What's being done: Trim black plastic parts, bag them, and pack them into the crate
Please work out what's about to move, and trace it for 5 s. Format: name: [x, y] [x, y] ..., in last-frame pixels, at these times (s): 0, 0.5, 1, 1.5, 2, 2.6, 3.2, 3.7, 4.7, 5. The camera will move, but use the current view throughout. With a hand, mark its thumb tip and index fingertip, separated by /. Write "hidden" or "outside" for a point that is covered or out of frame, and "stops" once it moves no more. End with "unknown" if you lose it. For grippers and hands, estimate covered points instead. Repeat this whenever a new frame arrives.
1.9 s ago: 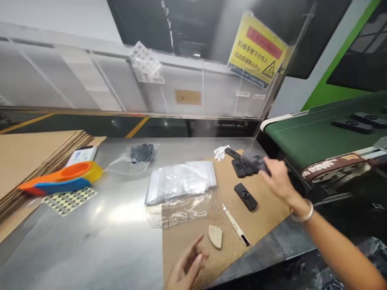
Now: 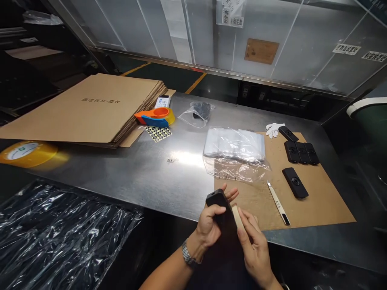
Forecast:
black plastic housing: [223, 213] [222, 229] [226, 229] [222, 217] [225, 222] [231, 229] [225, 240] [226, 241] [219, 215] [212, 199]
beige wedge-shaped pad: [238, 219] [232, 220] [227, 226] [224, 246] [249, 194] [251, 196] stops
left hand: [224, 207]/[227, 186] [218, 199]/[239, 199] [216, 197]/[235, 197] [215, 192]/[226, 198] unknown
right hand: [239, 230]/[235, 210] [240, 233]/[227, 218] [229, 241]/[217, 221] [231, 255]/[220, 245] [246, 199]/[247, 188] [242, 214]/[241, 201] [243, 225]/[239, 214] [244, 225]/[241, 217] [268, 196]/[269, 194] [275, 196]/[274, 198]

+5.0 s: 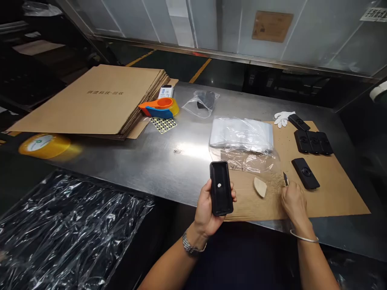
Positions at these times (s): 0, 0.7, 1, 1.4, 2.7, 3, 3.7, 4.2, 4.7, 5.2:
black plastic housing: [221, 188] [215, 189] [214, 189] [213, 190] [186, 199] [186, 199] [198, 190] [202, 191] [206, 191] [210, 191]
cream-handled utility knife: [289, 187] [237, 239] [235, 238] [236, 237] [219, 228] [218, 227] [244, 211] [241, 218] stops
left hand: [212, 178]/[229, 179] [202, 180]/[224, 184] [201, 180]/[223, 184] [198, 186]/[223, 186] [166, 209]/[181, 180] [168, 209]/[180, 181] [183, 187]/[203, 179] [188, 186]/[207, 176] [192, 185]/[213, 182] [197, 181]/[218, 183]
right hand: [285, 186]/[283, 188] [230, 228]/[230, 244] [227, 226]/[229, 244] [228, 228]/[233, 246] [233, 238]/[220, 219] [233, 238]/[221, 218] [249, 216]/[236, 199] [243, 224]/[233, 206] [247, 223]/[235, 208] [247, 222]/[240, 213]

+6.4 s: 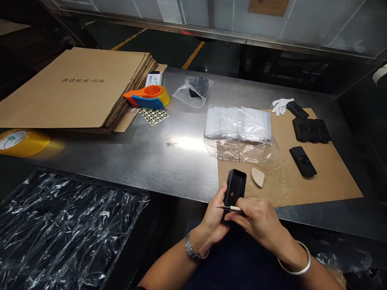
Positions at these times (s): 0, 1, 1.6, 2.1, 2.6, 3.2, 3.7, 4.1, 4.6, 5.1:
black plastic housing: [233, 196] [239, 216] [225, 195] [223, 200] [235, 206] [237, 210] [234, 205] [232, 201] [233, 198] [241, 201]
cream-handled utility knife: [238, 209] [259, 189] [248, 210] [249, 207] [254, 184] [263, 186] [252, 189] [267, 206] [281, 180] [273, 188]
left hand: [228, 185]/[237, 194] [235, 196]/[251, 215] [213, 187]/[232, 190] [213, 196]/[229, 192] [226, 204]/[237, 200] [226, 196]/[244, 204] [224, 195]/[237, 193] [225, 189]/[241, 197] [225, 186]/[241, 193] [247, 211]/[248, 193]
right hand: [227, 212]/[241, 218] [246, 188]/[251, 198] [238, 213]/[235, 215] [236, 207]/[238, 218] [241, 185]/[247, 193] [249, 184]/[247, 192] [242, 197]/[238, 187] [250, 206]/[248, 212] [279, 181]/[278, 177] [266, 190]/[258, 180]

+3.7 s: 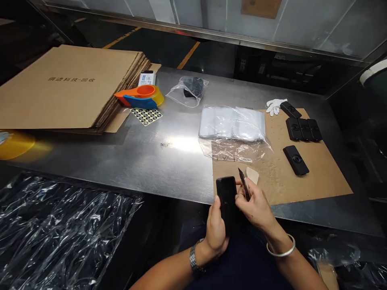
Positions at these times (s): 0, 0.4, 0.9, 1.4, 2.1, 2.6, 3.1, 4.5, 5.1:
black plastic housing: [228, 205] [225, 200] [226, 198] [234, 200] [219, 195] [222, 207] [224, 206] [228, 211] [227, 201]
cream-handled utility knife: [246, 188] [259, 204] [275, 179] [267, 186] [248, 206] [238, 207] [240, 206] [242, 196] [267, 180]
left hand: [218, 194]/[231, 192] [219, 188]/[235, 196] [219, 186]/[235, 193] [240, 210]/[242, 192] [215, 188]/[210, 175] [223, 201]/[217, 187] [225, 202]/[217, 189] [229, 203]/[224, 191] [221, 190]/[220, 183]
right hand: [236, 196]/[232, 187] [243, 205]/[241, 210] [273, 180]/[272, 176] [259, 188]/[252, 178] [250, 200]/[239, 192] [239, 208]/[233, 207] [241, 208]/[235, 206] [241, 197]/[235, 200] [259, 178]/[259, 180]

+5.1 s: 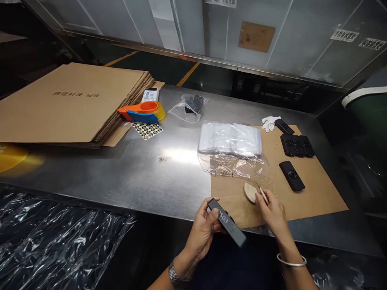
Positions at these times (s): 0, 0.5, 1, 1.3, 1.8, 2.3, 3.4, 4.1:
black plastic housing: [227, 222] [221, 200] [228, 202] [228, 202] [228, 202] [228, 202] [228, 202] [230, 219]
cream-handled utility knife: [265, 197] [278, 199] stops
small clear plastic bag: hidden hidden hidden hidden hidden [247, 162] [218, 176] [219, 181]
left hand: [220, 209]/[219, 200] [213, 204]/[224, 207] [227, 199]/[236, 202] [239, 158]/[239, 155] [243, 144]/[244, 144] unknown
right hand: [257, 195]/[257, 196] [253, 178]/[250, 174] unknown

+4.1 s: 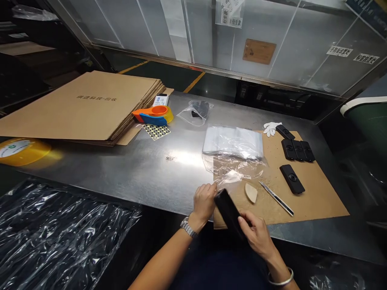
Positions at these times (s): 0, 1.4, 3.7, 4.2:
black plastic housing: [231, 215] [226, 196] hidden hidden
small clear plastic bag: [221, 180] [226, 191] hidden hidden
left hand: [215, 190]/[218, 187] [219, 208]/[226, 199] unknown
right hand: [240, 216]/[236, 219] [234, 199]/[232, 197] [322, 169]/[315, 168] outside

